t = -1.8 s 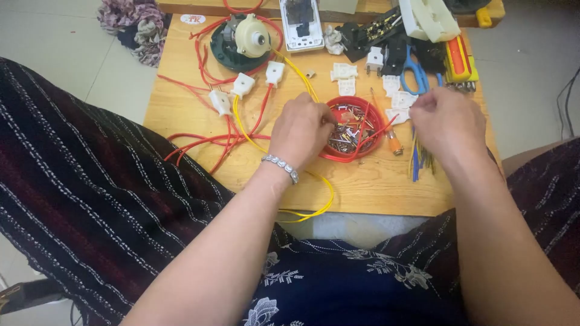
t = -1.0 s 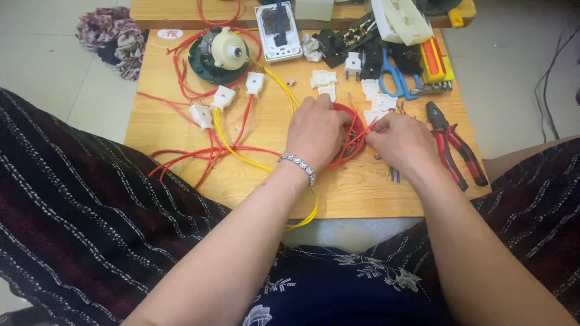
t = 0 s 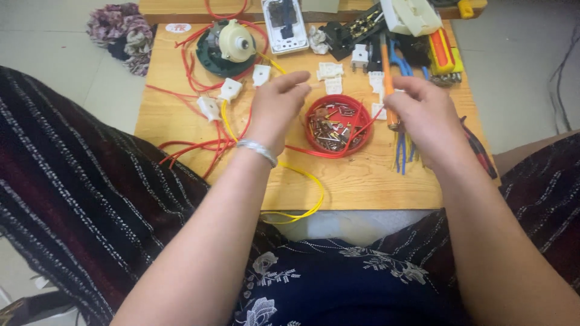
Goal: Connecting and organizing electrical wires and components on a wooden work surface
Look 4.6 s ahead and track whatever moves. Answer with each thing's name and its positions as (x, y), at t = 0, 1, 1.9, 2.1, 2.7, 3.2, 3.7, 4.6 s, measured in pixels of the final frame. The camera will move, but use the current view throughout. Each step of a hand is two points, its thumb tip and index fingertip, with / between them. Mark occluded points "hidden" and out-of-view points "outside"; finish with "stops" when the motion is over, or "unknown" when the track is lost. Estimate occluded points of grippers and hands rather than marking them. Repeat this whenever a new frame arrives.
orange screwdriver: (389, 85) (310, 119) (313, 120) (313, 119) (317, 117) (320, 111) (326, 107) (321, 105)
left hand: (306, 89)/(307, 77) (283, 85)/(281, 73) (281, 85)/(282, 76) (283, 84)/(284, 74) (282, 79)/(282, 72) (292, 80)/(291, 74) (294, 81)/(291, 73) (294, 83)/(292, 78)
right hand: (389, 100)/(391, 85) (319, 137)/(314, 133) (323, 133)/(314, 131) (325, 132)/(316, 130) (322, 123)/(317, 121) (328, 113)/(323, 111) (327, 118)/(323, 102) (327, 113)/(323, 104)

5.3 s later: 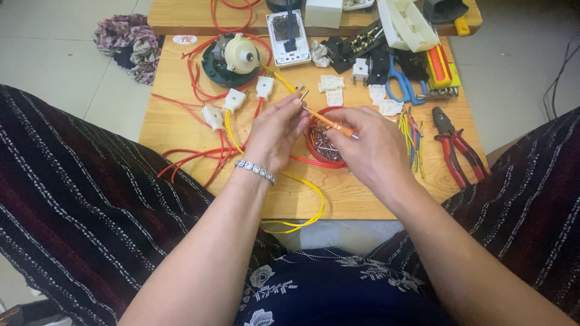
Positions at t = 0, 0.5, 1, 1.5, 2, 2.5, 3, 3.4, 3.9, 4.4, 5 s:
orange screwdriver: (332, 124) (327, 120) (329, 123) (329, 121) (335, 122) (357, 116) (371, 120) (363, 116) (355, 108) (354, 111) (356, 113)
left hand: (300, 100)/(297, 94) (300, 98)/(297, 92) (300, 100)/(298, 94) (300, 100)/(297, 93) (304, 103)/(306, 98) (301, 106)/(301, 109) (306, 104)/(304, 103) (299, 95)/(305, 99) (312, 97)/(311, 100) (324, 111)/(325, 115) (326, 115)/(327, 120)
right hand: (328, 136)/(326, 117) (337, 129)/(328, 124) (336, 132)/(328, 123) (336, 128)/(330, 129) (343, 128)/(338, 121) (354, 124)/(353, 112) (358, 128)/(369, 137) (345, 132)/(350, 130) (335, 115)/(335, 116) (334, 118)/(337, 121) (333, 122)/(335, 123)

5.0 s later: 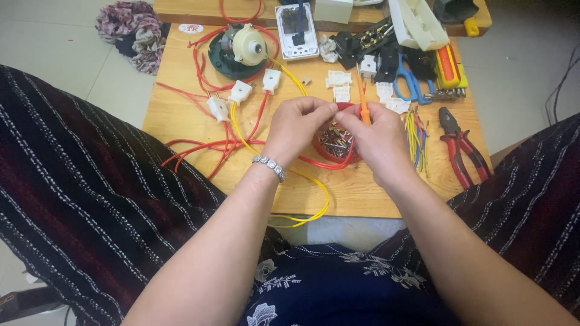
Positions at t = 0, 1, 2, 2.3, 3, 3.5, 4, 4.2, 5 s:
orange screwdriver: (363, 109) (348, 108) (349, 110) (348, 109) (350, 107) (350, 108) (349, 104) stops
metal plug pin: hidden (310, 96) (313, 97) (312, 96) (315, 95) (316, 92) (320, 87) (322, 86) (325, 83)
left hand: (332, 109)/(332, 115) (305, 89)/(302, 90) (305, 91)/(303, 87) (305, 90)/(303, 85) (307, 91)/(306, 82) (314, 90)/(312, 82) (316, 86)/(319, 76) (320, 88)/(323, 77) (329, 87)/(335, 86)

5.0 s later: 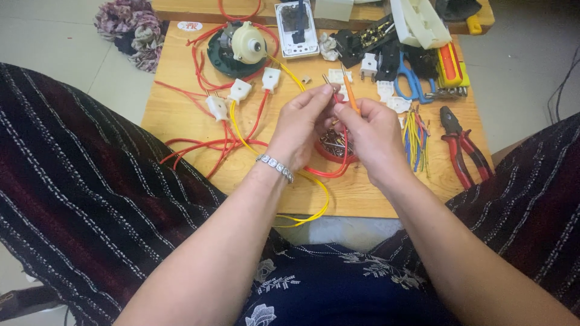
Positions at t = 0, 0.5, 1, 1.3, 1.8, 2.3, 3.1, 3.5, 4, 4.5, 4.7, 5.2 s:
orange screwdriver: (353, 101) (353, 99) (354, 95) (354, 94) (351, 90) (351, 113) (353, 116) (358, 120) (359, 123) (351, 120) stops
metal plug pin: (327, 82) (329, 78) (332, 75) (332, 76) (322, 79) (317, 89) (321, 93) (324, 97) stops
red two-core wire: (329, 175) (329, 174) (328, 170) (328, 170) (326, 163) (324, 157) (326, 157) stops
left hand: (332, 86)/(337, 85) (331, 83)/(335, 80) (331, 81)/(335, 80) (331, 82)/(336, 82) (321, 86)/(323, 83) (311, 96)/(316, 93) (313, 99)/(316, 97) (317, 101)/(321, 100) stops
right hand: (339, 107)/(338, 114) (338, 103)/(335, 113) (342, 102)/(339, 113) (344, 101)/(340, 111) (347, 99)/(341, 103) (358, 127)/(358, 114) (359, 129)/(359, 114) (355, 133)/(362, 120) (357, 134)/(362, 122) (355, 125)/(358, 123) (361, 128)/(357, 122) (360, 125)/(356, 123)

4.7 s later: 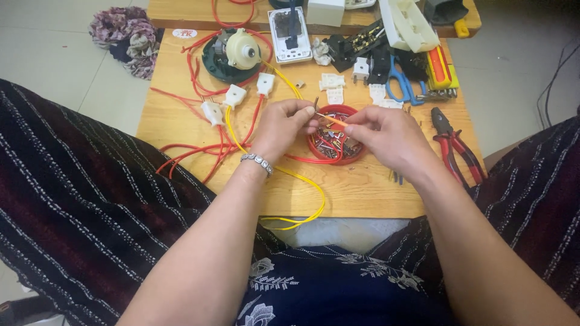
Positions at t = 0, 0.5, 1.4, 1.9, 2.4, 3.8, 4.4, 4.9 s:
orange screwdriver: (342, 123) (341, 123) (346, 124) (344, 123) (345, 124) (347, 126) (352, 130) (357, 135)
red two-core wire: (321, 161) (322, 162) (324, 163) (322, 165) (321, 169) (320, 171) (317, 180) (318, 181)
right hand: (352, 133)/(348, 127) (351, 131)/(347, 129) (350, 136)/(347, 123) (353, 127)/(345, 123) (351, 132)/(344, 119) (346, 136)/(339, 117) (358, 127)/(346, 122) (364, 125)/(349, 133)

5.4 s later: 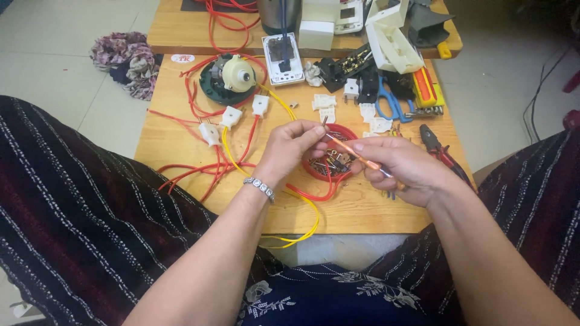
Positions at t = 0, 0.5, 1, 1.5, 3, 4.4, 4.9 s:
orange screwdriver: (359, 157) (353, 138) (336, 126) (344, 125) (361, 124) (353, 126) (351, 128)
metal plug pin: (324, 123) (326, 107) (308, 97) (311, 100) (298, 129) hidden hidden
red two-core wire: (320, 198) (321, 191) (320, 189) (321, 186) (326, 188) (319, 195) (319, 197)
left hand: (320, 129)/(322, 129) (326, 116)/(327, 115) (310, 104)/(316, 101) (299, 97)/(319, 100) (322, 117)/(320, 112) (328, 119)/(326, 115) (328, 125)/(326, 119)
right hand: (356, 146)/(344, 147) (354, 129)/(345, 144) (320, 137)/(321, 136) (326, 134)/(328, 134) (335, 130)/(339, 115) (332, 127)/(331, 128) (330, 130)/(329, 131)

